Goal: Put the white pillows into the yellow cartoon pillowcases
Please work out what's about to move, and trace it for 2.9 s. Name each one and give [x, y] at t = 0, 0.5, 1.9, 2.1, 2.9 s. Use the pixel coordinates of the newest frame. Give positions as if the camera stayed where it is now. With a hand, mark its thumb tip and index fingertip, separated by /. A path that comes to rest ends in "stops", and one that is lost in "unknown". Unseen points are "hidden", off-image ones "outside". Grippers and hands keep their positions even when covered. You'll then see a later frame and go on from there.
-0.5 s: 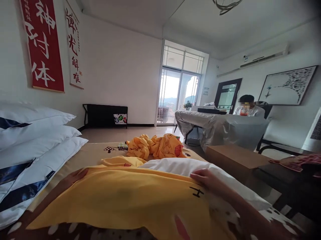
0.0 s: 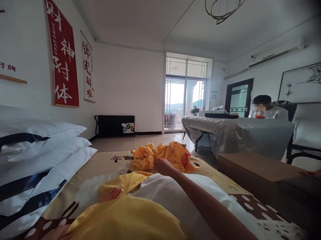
white pillow: [188, 197] [190, 207] hidden [210, 221] [148, 202]
yellow cartoon pillowcase: [125, 213] [125, 210] [122, 209] [131, 202] [138, 187]
right hand: [154, 171]/[154, 170] [156, 183]/[157, 181] unknown

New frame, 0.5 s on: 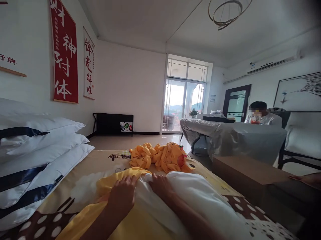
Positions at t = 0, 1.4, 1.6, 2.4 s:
white pillow: [183, 203] hidden [198, 212] [147, 190]
yellow cartoon pillowcase: [120, 207] [118, 205] [127, 199] [134, 185]
left hand: [130, 190]/[134, 185] [157, 207]/[153, 214] [95, 181]/[90, 188] [118, 165]/[116, 160]

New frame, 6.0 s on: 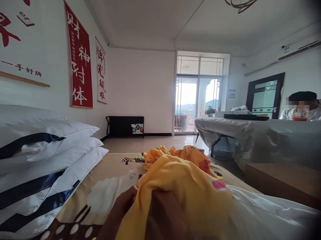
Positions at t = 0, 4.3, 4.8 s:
white pillow: [236, 213] [206, 204] [220, 210]
yellow cartoon pillowcase: [176, 190] [167, 183] [163, 188]
left hand: [138, 194]/[142, 204] [129, 184]/[126, 191] [127, 183]/[130, 179]
right hand: [150, 222]/[152, 197] [132, 189]/[131, 192] [136, 190]/[131, 190]

